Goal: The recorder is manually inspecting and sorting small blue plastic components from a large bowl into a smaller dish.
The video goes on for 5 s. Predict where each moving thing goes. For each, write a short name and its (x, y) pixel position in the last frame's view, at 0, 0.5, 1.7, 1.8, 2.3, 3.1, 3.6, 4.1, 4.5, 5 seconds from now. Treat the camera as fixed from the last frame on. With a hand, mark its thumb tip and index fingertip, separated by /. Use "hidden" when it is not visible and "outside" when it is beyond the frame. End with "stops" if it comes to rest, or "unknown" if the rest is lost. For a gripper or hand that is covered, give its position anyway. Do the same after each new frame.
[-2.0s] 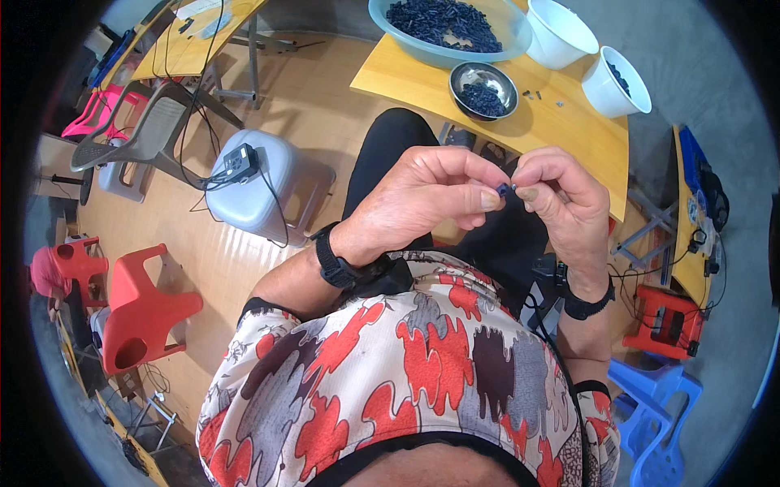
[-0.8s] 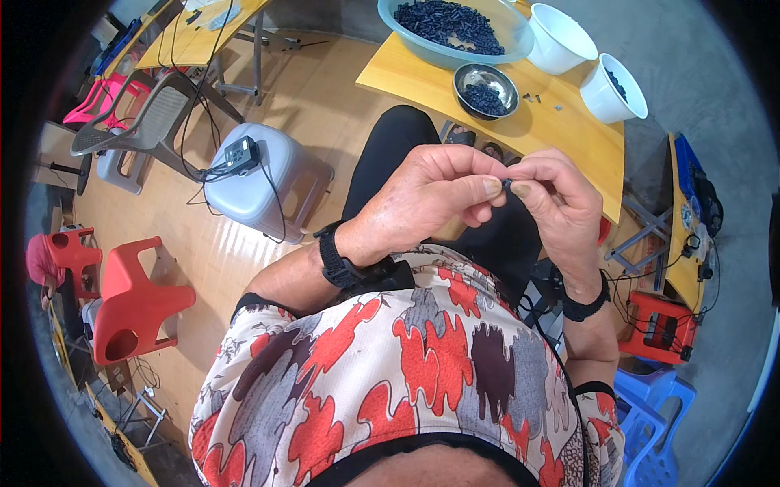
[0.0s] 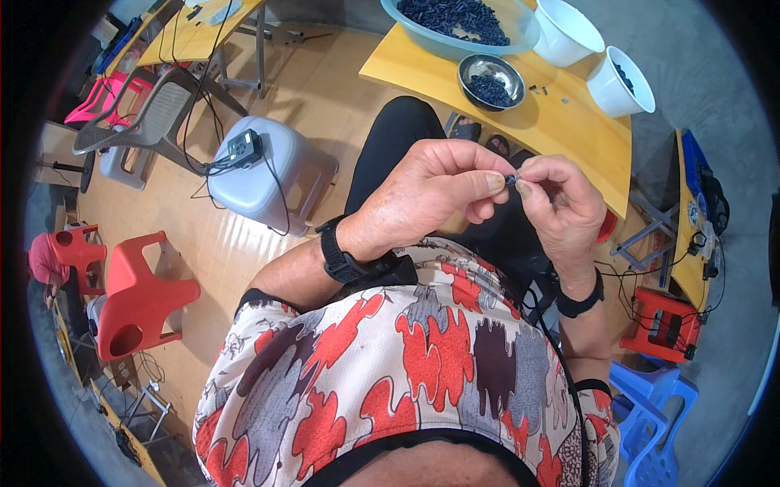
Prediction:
small steel bowl of blue parts: (491, 83) (491, 83) (491, 83) (491, 83) (491, 83) (490, 89) (547, 112) (583, 119) stops
blue plastic connector housing: (509, 180) (508, 181) (499, 171) (500, 170) (475, 157) (447, 154) (446, 145) (454, 139) (462, 142) (468, 152)
left hand: (495, 178)/(509, 180) (497, 192)/(508, 185) (491, 177)/(502, 179) (490, 177)/(502, 179) (467, 161)/(479, 165) (437, 160)/(448, 161) (437, 149)/(446, 152) (444, 142)/(453, 145) (454, 141)/(462, 146) (459, 152)/(469, 158)
right hand: (525, 183)/(529, 174) (520, 185)/(520, 174) (510, 178)/(512, 171) (509, 178)/(511, 171) (505, 163)/(507, 148) (512, 105)/(514, 91) (565, 133)/(565, 117) (592, 139)/(595, 129) (614, 153)/(619, 154) (519, 118)/(525, 106)

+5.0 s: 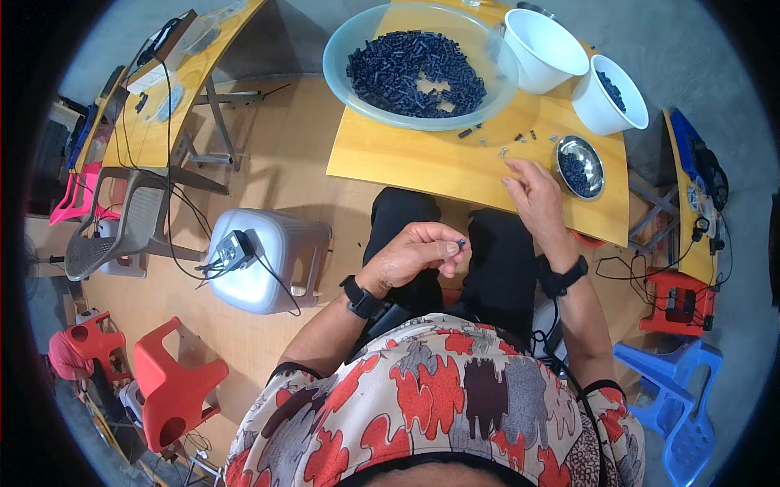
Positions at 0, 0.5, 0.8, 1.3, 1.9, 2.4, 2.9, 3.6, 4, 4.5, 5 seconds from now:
blue plastic connector housing: (461, 243) (476, 253) (482, 249) (478, 245) (477, 244) (475, 244) (476, 243) (474, 246) (483, 251) (510, 265) (481, 254)
left hand: (452, 247)/(463, 248) (466, 257)/(478, 257) (472, 253)/(484, 254) (468, 250)/(480, 250) (465, 249)/(478, 251) (463, 249)/(478, 250) (464, 248)/(478, 249) (464, 250)/(476, 250) (472, 255)/(485, 254) (499, 275)/(511, 263) (471, 262)/(481, 254)
right hand: (508, 181)/(513, 165) (487, 155)/(488, 144) (490, 146)/(490, 143) (489, 140)/(483, 127) (505, 140)/(502, 136) (499, 139)/(499, 135) (489, 147)/(489, 144) (504, 182)/(508, 181) (542, 216)/(535, 200) (540, 264)/(537, 251) (516, 198)/(515, 193)

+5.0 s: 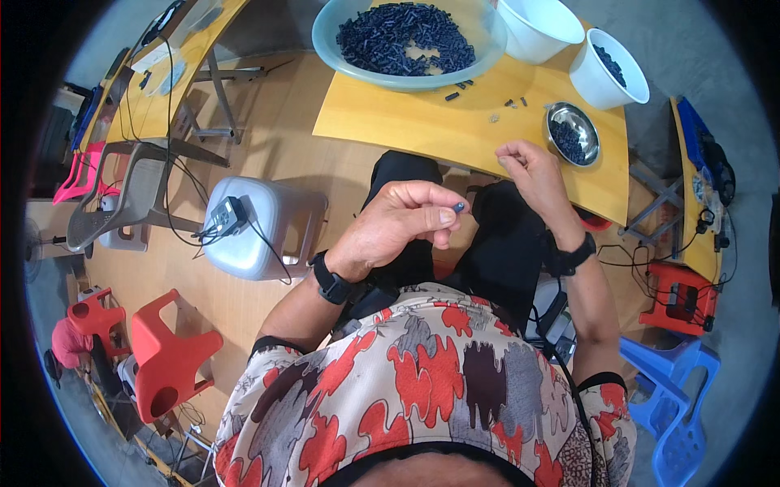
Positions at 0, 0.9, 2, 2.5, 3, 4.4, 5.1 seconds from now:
blue plastic connector housing: (458, 207) (439, 197) (455, 182) (469, 194) (475, 202) (467, 198) (466, 201)
small dark plastic insert: (508, 102) (508, 102) (483, 161) (477, 199) (494, 196) (481, 187) (477, 195)
left hand: (447, 215)/(459, 208) (429, 203)/(441, 198) (443, 192)/(457, 184) (460, 204)/(471, 195) (464, 214)/(475, 206) (454, 217)/(473, 196) (453, 214)/(467, 196)
right hand: (503, 159)/(503, 155) (526, 92)/(525, 90) (492, 164)/(497, 158) (486, 205)/(487, 201) (502, 202)/(506, 194) (489, 193)/(490, 184) (489, 198)/(489, 194)

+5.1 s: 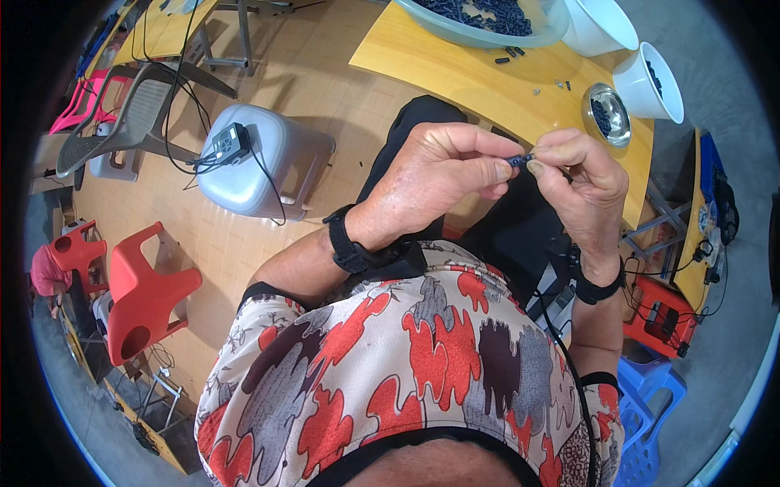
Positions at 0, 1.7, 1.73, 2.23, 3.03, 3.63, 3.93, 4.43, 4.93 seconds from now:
blue plastic connector housing: (517, 161) (514, 157) (514, 156) (512, 168) (516, 177) (528, 162) (528, 166) (529, 175) (529, 173)
left hand: (503, 171)/(518, 156) (499, 159)/(510, 155) (499, 159)/(509, 156) (501, 172)/(509, 173) (504, 178)/(510, 182) (518, 166)/(523, 173) (517, 168)/(526, 174) (512, 163)/(526, 181) (513, 179)/(524, 186)
right hand: (538, 164)/(542, 159) (522, 162)/(524, 150) (522, 162)/(524, 150) (516, 170)/(520, 161) (519, 183)/(525, 171) (491, 193)/(526, 145) (506, 180)/(531, 148) (504, 180)/(536, 151) (499, 180)/(530, 158)

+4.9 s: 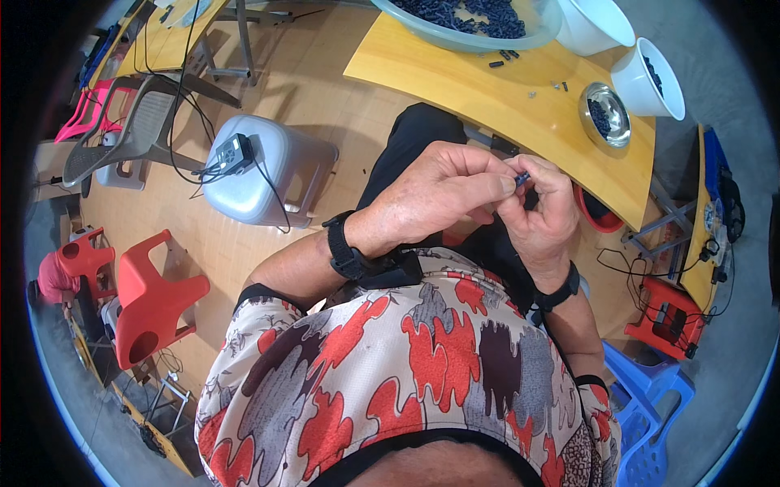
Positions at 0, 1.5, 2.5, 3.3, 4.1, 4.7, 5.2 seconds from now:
blue plastic connector housing: (520, 179) (512, 177) (510, 176) (510, 173) (518, 177) (521, 178) (588, 137)
left hand: (504, 185)/(516, 191) (497, 181)/(507, 189) (493, 164)/(507, 183) (500, 167)/(508, 184) (505, 177)/(511, 193) (511, 179)/(513, 201) (481, 155)/(488, 171)
right hand: (491, 187)/(521, 164) (490, 190)/(502, 159) (487, 185)/(505, 154) (494, 180)/(503, 157) (526, 175)/(515, 167) (529, 169)/(520, 173) (599, 135)/(591, 134)

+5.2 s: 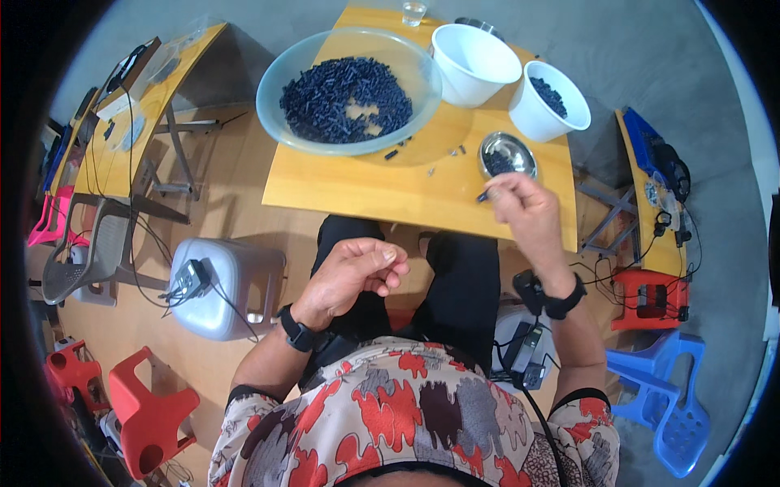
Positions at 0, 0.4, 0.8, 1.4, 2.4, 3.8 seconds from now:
blue plastic connector housing: (484, 196) (566, 93) hidden hidden hidden hidden
blue plastic connector housing: (391, 155) (391, 155) (391, 155) (391, 153) (399, 272) (400, 283)
left hand: (388, 251)/(400, 261) (386, 244)/(397, 255) (380, 242)/(393, 254) (379, 244)/(392, 254) (396, 276)/(403, 259) (400, 292)/(404, 273)
right hand: (493, 191)/(487, 191) (571, 97)/(568, 91) (476, 135)/(471, 133) (401, 159)/(395, 150) (418, 273)/(414, 258) (420, 271)/(421, 277)

